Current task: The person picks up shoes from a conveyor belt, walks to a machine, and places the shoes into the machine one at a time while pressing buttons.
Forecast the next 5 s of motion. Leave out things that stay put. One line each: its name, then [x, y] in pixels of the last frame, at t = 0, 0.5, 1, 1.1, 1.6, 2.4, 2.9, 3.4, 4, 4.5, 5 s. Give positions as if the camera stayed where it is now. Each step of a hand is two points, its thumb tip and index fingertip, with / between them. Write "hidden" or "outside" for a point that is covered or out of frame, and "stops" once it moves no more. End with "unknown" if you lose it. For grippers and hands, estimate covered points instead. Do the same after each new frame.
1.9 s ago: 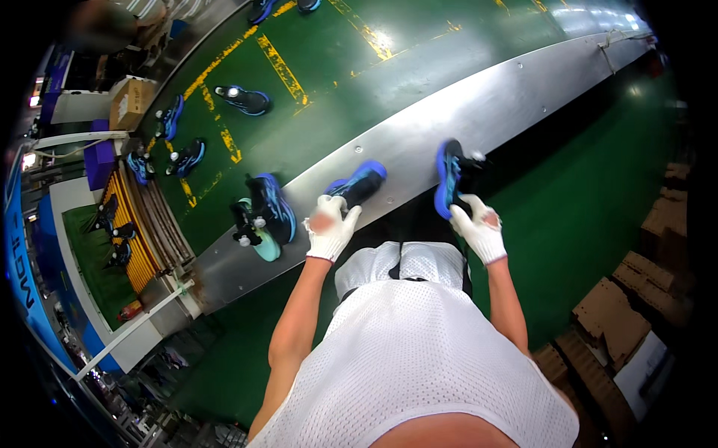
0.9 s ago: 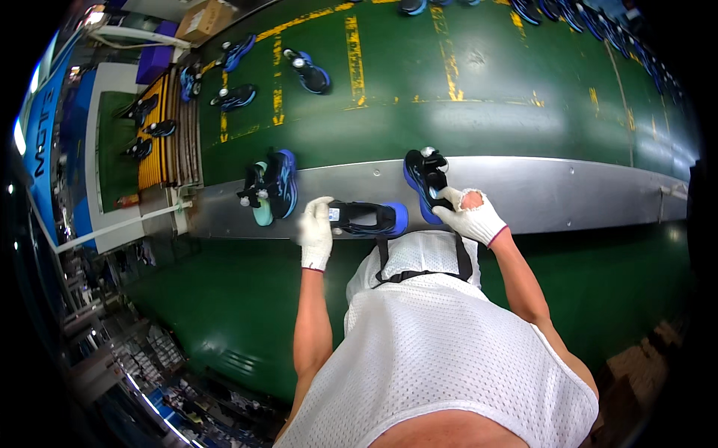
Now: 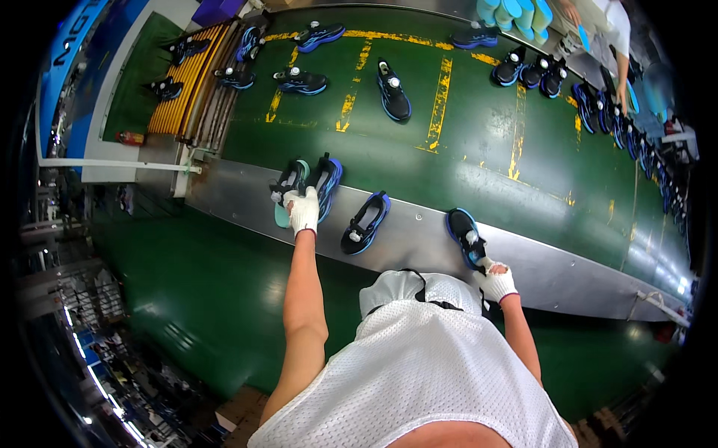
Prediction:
black sneaker with blue sole: [466, 237] [471, 237] [468, 233] [468, 234] [465, 232] [460, 231] [446, 221] [410, 228] [406, 219] stops
black sneaker with blue sole: [366, 223] [366, 223] [366, 223] [366, 223] [366, 223] [366, 223] [366, 223] [366, 223] [366, 223] [366, 223] [346, 216]
black sneaker with blue sole: [324, 186] [318, 192] [314, 204] [315, 204] [306, 203] [301, 208] [299, 210] [326, 213] [323, 211] [309, 212] [312, 212]
black and mint green sneaker: [289, 190] [289, 190] [289, 190] [289, 190] [284, 187] [285, 204] [278, 206] [306, 202] [302, 200] [290, 214] [298, 216]
left hand: [310, 186]/[296, 194] [298, 211]/[301, 199] [300, 218]/[296, 214] [300, 217]/[297, 214] [285, 208]/[279, 210] [283, 184]/[283, 181] [282, 202]/[278, 197] [316, 200]/[321, 198] [313, 201]/[321, 195] [298, 206]/[301, 197] [306, 210]/[311, 202]
right hand: [476, 275]/[482, 265] [478, 269]/[484, 263] [473, 268]/[479, 261] [472, 268]/[478, 261] [469, 266]/[476, 259] [459, 265]/[467, 260] [448, 240]/[449, 242] [446, 238]/[447, 235] [432, 224]/[436, 202] [366, 258]/[371, 240] [350, 221]/[364, 224]

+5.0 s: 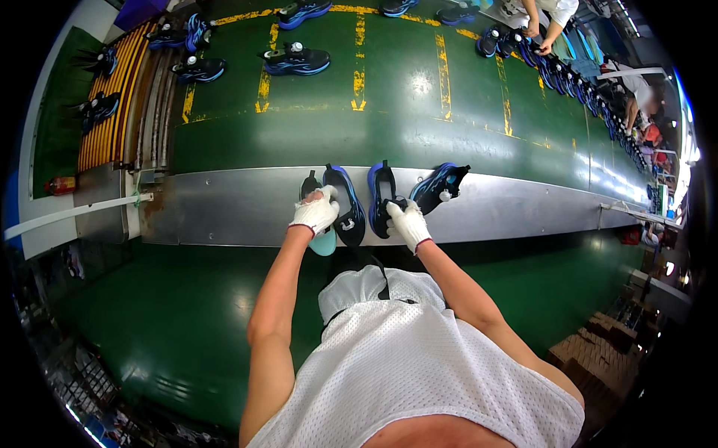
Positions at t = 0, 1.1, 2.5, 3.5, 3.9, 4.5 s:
black sneaker with blue sole: [344, 205] [339, 205] [332, 204] [251, 238] [267, 266] [143, 279]
black and mint green sneaker: [317, 215] [308, 209] [290, 218] [287, 329] [290, 358] [194, 372]
left hand: [335, 205]/[333, 195] [339, 234]/[326, 215] [298, 229]/[293, 207] [283, 337]/[277, 333] [295, 367]/[297, 367] [199, 378]/[201, 377]
right hand: [389, 204]/[395, 204] [394, 220]/[394, 216] [345, 200]/[343, 212] [262, 243]/[268, 254] [278, 280]/[281, 275] [150, 287]/[158, 288]

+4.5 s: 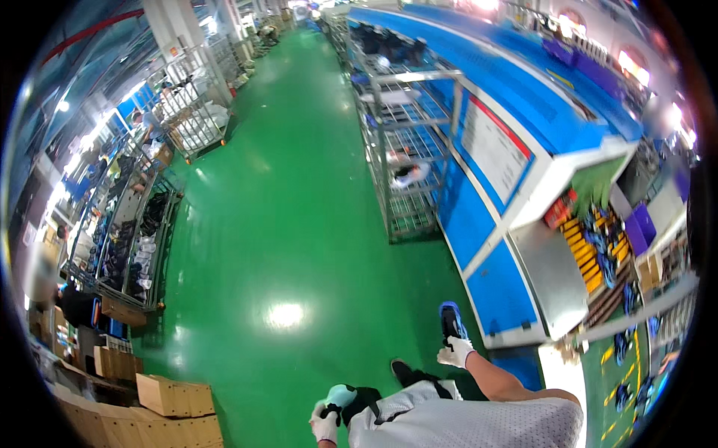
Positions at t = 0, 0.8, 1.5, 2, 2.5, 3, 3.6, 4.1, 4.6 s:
black sneaker with blue sole: [452, 326] [372, 268] [318, 145] [316, 128] [315, 116] [313, 91] [311, 92] [317, 59] [319, 70]
black and mint green sneaker: [338, 402] [284, 287] [265, 180] [259, 149] [271, 125] [275, 92] [268, 89] [276, 78] [282, 63]
left hand: [334, 413]/[324, 406] [281, 288]/[278, 291] [260, 182]/[258, 184] [255, 148]/[254, 152] [267, 125]/[265, 129] [273, 92]/[273, 95] [266, 88]/[263, 91] [273, 76]/[272, 80] [279, 62]/[277, 64]
right hand: [448, 340]/[444, 347] [375, 285]/[378, 289] [320, 148]/[319, 155] [314, 156]/[315, 159] [313, 117]/[313, 119] [312, 91]/[312, 94] [309, 93]/[309, 96] [317, 59]/[316, 61] [314, 70]/[316, 73]

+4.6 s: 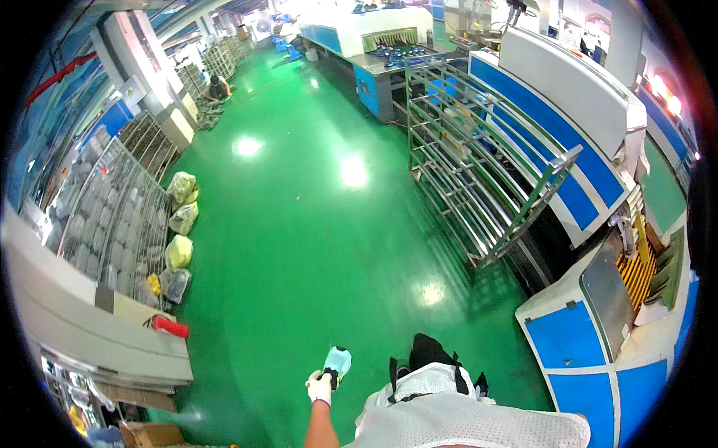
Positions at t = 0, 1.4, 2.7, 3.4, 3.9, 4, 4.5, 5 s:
black sneaker with blue sole: [481, 386] [407, 183] [448, 125] [467, 112] [489, 102] [490, 98] [463, 47] [448, 38]
black and mint green sneaker: [335, 366] [332, 123] [409, 54] [440, 56] [452, 51] [446, 49] [427, 58] [428, 53]
left hand: [327, 375]/[318, 373] [327, 123]/[322, 126] [403, 53]/[403, 54] [435, 54]/[433, 57] [449, 49]/[447, 52] [445, 49]/[443, 51] [425, 57]/[423, 58] [443, 40]/[436, 35]
right hand: [471, 396]/[473, 400] [408, 183]/[408, 195] [439, 126]/[442, 133] [466, 110]/[463, 114] [487, 100]/[482, 105] [488, 99]/[484, 101] [465, 44]/[472, 51] [453, 35]/[457, 40]

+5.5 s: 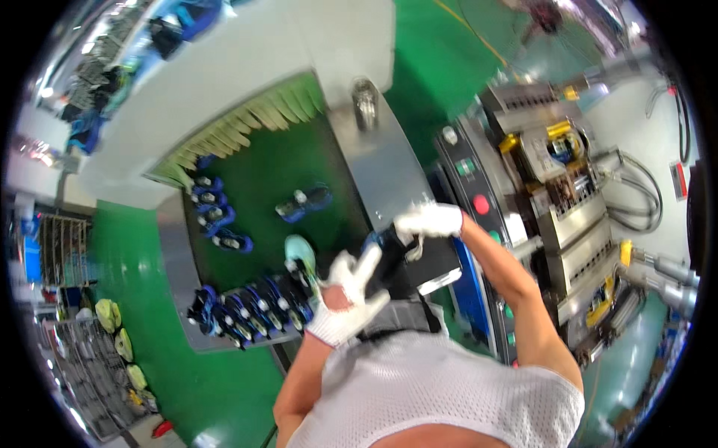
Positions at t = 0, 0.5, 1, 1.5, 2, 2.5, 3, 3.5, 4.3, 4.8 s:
black sneaker with blue sole: [387, 249] [266, 247] [249, 259] [247, 259] [248, 265] [250, 267] [305, 277] [278, 335] [199, 290] [187, 277]
black and mint green sneaker: [302, 264] [302, 264] [302, 264] [302, 264] [302, 264] [302, 264] [302, 264] [302, 264] [304, 266] [323, 263]
blue sneaker with cyan trim: [183, 16] [183, 16] [176, 18] [188, 17] [185, 16] [170, 25] stops
left hand: [383, 297]/[372, 252] [296, 289]/[271, 278] [274, 292]/[256, 283] [276, 290]/[256, 284] [275, 293]/[254, 287] [275, 294]/[258, 287] [332, 308]/[311, 295] [294, 352]/[279, 352] [218, 308]/[206, 306] [201, 288]/[195, 289]
right hand: [398, 227]/[402, 241] [186, 27]/[211, 1] [189, 31]/[209, 3] [195, 22]/outside [187, 21]/outside [201, 45]/[215, 11] [365, 261]/[367, 240] [367, 284]/[371, 267] [317, 291]/[322, 275] [334, 283]/[358, 269]

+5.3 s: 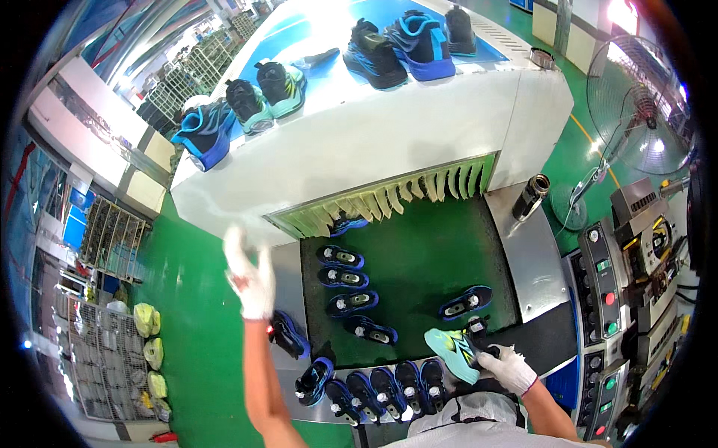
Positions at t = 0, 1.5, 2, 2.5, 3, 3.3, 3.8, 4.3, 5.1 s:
black sneaker with blue sole: [288, 335] [288, 335] [286, 334] [290, 333] [390, 390] [481, 420] outside outside outside
black and mint green sneaker: [458, 352] [476, 353] [474, 364] [474, 367] [491, 380] [501, 389] [481, 445] outside outside
left hand: [263, 247]/[238, 228] [306, 334]/[291, 325] [298, 343]/[282, 338] [302, 344]/[289, 337] [463, 406]/[453, 379] [509, 425]/[499, 405] outside outside outside
right hand: [482, 357]/[483, 354] [492, 356]/[504, 346] [488, 367]/[505, 357] [492, 373]/[500, 368] [496, 380]/[505, 365] [515, 400]/[516, 384] outside/[491, 440] outside [334, 369]/[321, 368]

